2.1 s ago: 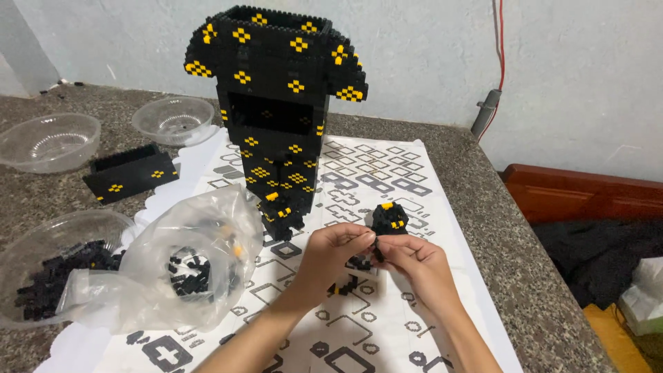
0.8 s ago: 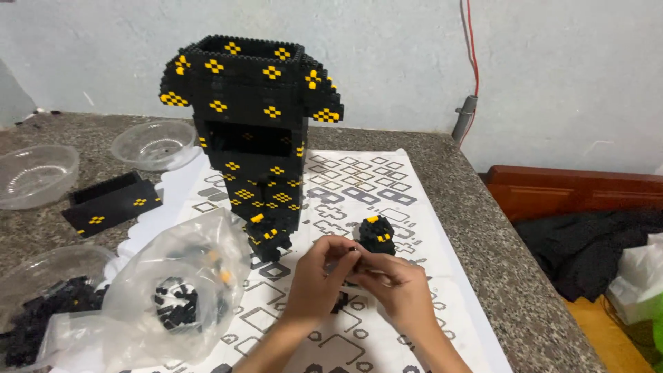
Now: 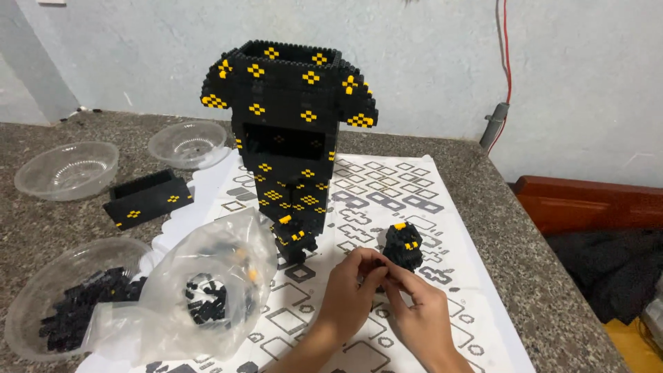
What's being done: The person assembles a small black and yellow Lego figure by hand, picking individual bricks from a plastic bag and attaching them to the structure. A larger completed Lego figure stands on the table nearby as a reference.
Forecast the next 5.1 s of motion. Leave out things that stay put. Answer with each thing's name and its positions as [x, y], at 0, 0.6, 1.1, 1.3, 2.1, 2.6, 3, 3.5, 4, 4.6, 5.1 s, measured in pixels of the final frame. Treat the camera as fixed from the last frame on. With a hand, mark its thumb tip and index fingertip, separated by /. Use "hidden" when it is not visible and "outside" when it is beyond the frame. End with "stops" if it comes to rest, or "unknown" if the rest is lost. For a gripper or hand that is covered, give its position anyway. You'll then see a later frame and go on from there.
small black brick strip assembly: hidden hidden [395, 252] [399, 246] [401, 254] [433, 238] [446, 235] [424, 239] [441, 235] [436, 238] [401, 258]
left hand: [379, 267]/[386, 262] [380, 268]/[385, 262] [347, 237]/[355, 231] [261, 247]/[277, 233] [182, 294]/[214, 276] [196, 292]/[211, 276] [322, 272]/[342, 252] [391, 255]/[390, 245] [383, 256]/[384, 249] [378, 255]/[384, 246] [399, 266]/[395, 248]
right hand: [385, 283]/[381, 259] [387, 282]/[381, 262] [396, 270]/[398, 243] [398, 264]/[396, 244] [398, 264]/[396, 242] [433, 248]/[434, 234] [450, 243]/[449, 225] [431, 245]/[430, 234] [446, 243]/[445, 231] [441, 246]/[441, 234] [409, 264]/[408, 253]

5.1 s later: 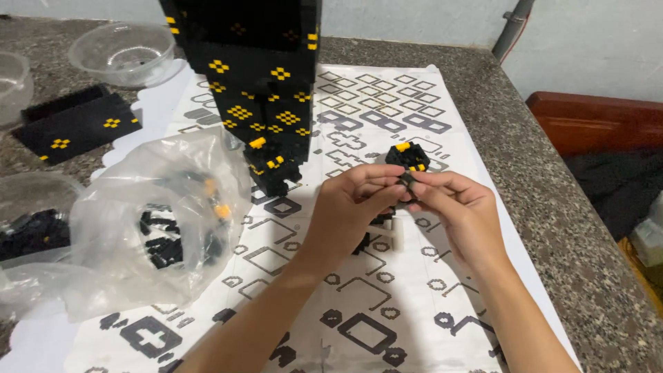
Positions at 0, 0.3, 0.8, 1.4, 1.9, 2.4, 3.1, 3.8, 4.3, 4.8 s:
small black brick strip assembly: [407, 181] [407, 181] [405, 182] [405, 184] [406, 187] [408, 192] [411, 202] [436, 211] [420, 236] [418, 239]
small white plastic hammer: [387, 233] [387, 233] [387, 233] [387, 233] [387, 233] [387, 233] [387, 233] [405, 227] [415, 223] [435, 224]
left hand: [407, 190]/[402, 169] [397, 186]/[395, 174] [397, 185]/[395, 175] [397, 185]/[396, 174] [400, 187]/[404, 172] [400, 190]/[407, 175] [399, 196]/[412, 187] [426, 214]/[435, 200] [403, 222]/[395, 225] [415, 227]/[421, 227]
right hand: [416, 189]/[415, 176] [417, 189]/[413, 177] [416, 190]/[413, 180] [416, 192]/[414, 181] [414, 195]/[414, 181] [411, 199]/[413, 183] [417, 206]/[423, 180] [441, 220]/[431, 198] [426, 234]/[422, 226] [428, 242]/[420, 222]

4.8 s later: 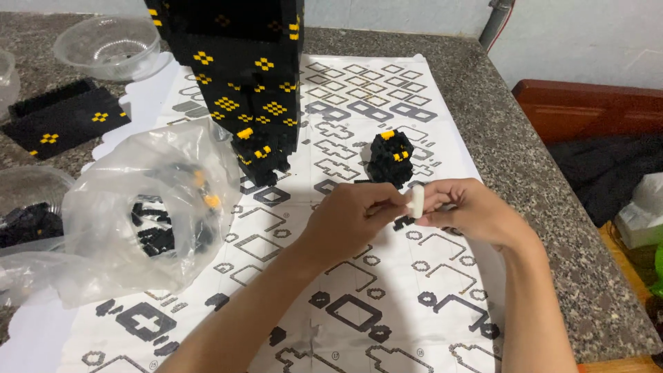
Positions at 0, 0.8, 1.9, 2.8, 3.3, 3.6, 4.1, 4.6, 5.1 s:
small black brick strip assembly: [404, 222] [404, 228] [412, 229] [408, 235] [405, 233] [407, 230] [402, 221] [400, 211] [412, 191]
small white plastic hammer: [413, 203] [412, 206] [402, 175] [416, 217] [409, 210] [402, 212] [328, 209] [253, 205] [253, 205]
left hand: [399, 209]/[404, 209] [397, 220]/[401, 226] [392, 184]/[399, 173] [406, 213]/[398, 230] [394, 211]/[385, 230] [398, 210]/[389, 230] [341, 186]/[345, 184] [395, 220]/[402, 205] [405, 200]/[413, 183]
right hand: [414, 224]/[406, 206] [418, 223]/[406, 193] [415, 250]/[409, 208] [413, 254]/[397, 202] [412, 253]/[397, 201] [410, 249]/[397, 201] [410, 240]/[402, 213] [416, 214]/[406, 191] [237, 257]/[197, 258]

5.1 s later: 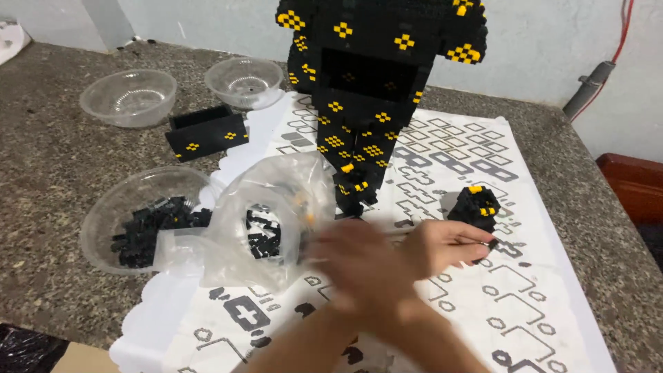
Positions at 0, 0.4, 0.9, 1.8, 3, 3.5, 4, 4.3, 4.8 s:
small black brick strip assembly: [490, 246] [489, 248] [480, 231] [454, 198] [451, 195] [453, 193] [453, 195] [452, 192] [457, 196]
single small black brick: hidden hidden hidden [491, 198] [530, 194] [525, 198] [510, 200] [480, 201] [470, 211]
left hand: [483, 253]/[490, 238] [483, 250]/[490, 235] [477, 230]/[479, 216] [453, 194]/[451, 185] [450, 195]/[450, 187] [461, 203]/[458, 194] [462, 210]/[460, 196] [460, 205]/[455, 191] [462, 209]/[451, 193]
right hand: [335, 272]/[305, 266] [248, 221]/[248, 225] [249, 237]/[253, 226] [506, 207]/[494, 193] [540, 200]/[535, 185] [530, 202]/[531, 187] [520, 203]/[520, 192] [488, 211]/[487, 199] [478, 218]/[479, 205]

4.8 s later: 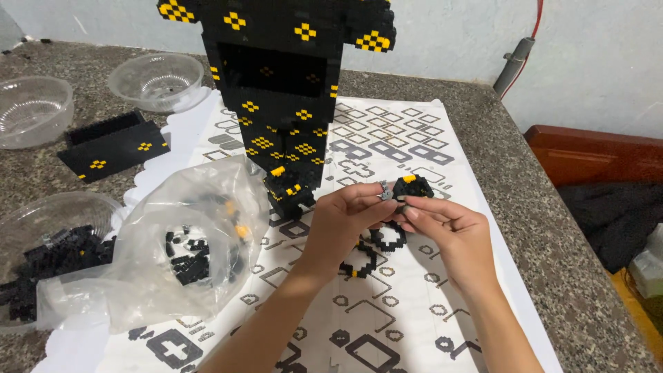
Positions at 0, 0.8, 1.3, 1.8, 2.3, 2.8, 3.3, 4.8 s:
small black brick strip assembly: [386, 192] [385, 193] [385, 193] [386, 193] [387, 195] [388, 196] [402, 267] [411, 284]
small white plastic hammer: [317, 240] [317, 240] [317, 240] [317, 240] [317, 240] [317, 240] [317, 240] [432, 279]
single small black brick: [402, 205] [399, 208] [399, 210] [401, 210] [400, 210] [400, 211] [404, 288] hidden
left hand: [391, 206]/[382, 189] [391, 204]/[382, 190] [394, 206]/[386, 193] [396, 204]/[388, 196] [398, 206]/[390, 198] [392, 205]/[386, 196] [396, 274]/[397, 263] [417, 276]/[419, 280]
right hand: [408, 213]/[410, 198] [405, 214]/[407, 200] [406, 214]/[407, 200] [408, 215]/[407, 201] [408, 214]/[407, 201] [408, 214]/[407, 201] [458, 189]/[447, 188] [421, 294]/[411, 247]

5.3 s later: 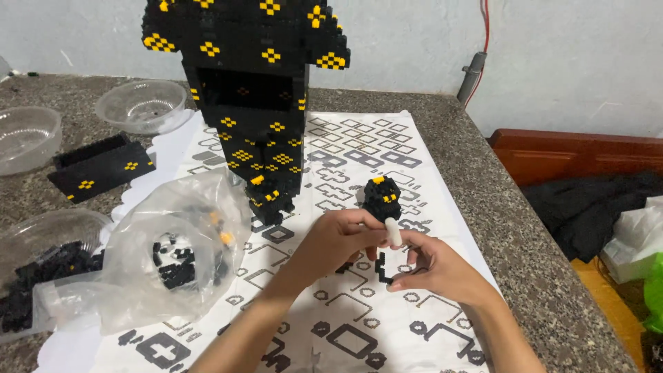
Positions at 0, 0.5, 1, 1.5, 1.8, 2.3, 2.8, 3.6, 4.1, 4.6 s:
small black brick strip assembly: [382, 268] [383, 267] [385, 272] [387, 272] [387, 272] [387, 272] [387, 272] [387, 272] [381, 258] [360, 229]
small white plastic hammer: [391, 233] [381, 216] [396, 257] [397, 243] [384, 257] [393, 243] [398, 262] [387, 241] hidden hidden
left hand: [386, 234]/[388, 241] [372, 222]/[378, 224] [392, 259]/[393, 263] [390, 254]/[397, 251] [378, 261]/[380, 256] [386, 245]/[386, 248] [394, 265]/[393, 265] [383, 242]/[383, 242] [365, 227]/[364, 227] [370, 231]/[374, 212]
right hand: [389, 287]/[387, 250] [405, 286]/[399, 226] [393, 287]/[384, 234] [407, 251]/[405, 218] [425, 229]/[426, 212] [423, 228]/[422, 214] [424, 227]/[423, 215] [416, 232]/[417, 215] [388, 274]/[390, 237] [381, 238]/[393, 199]

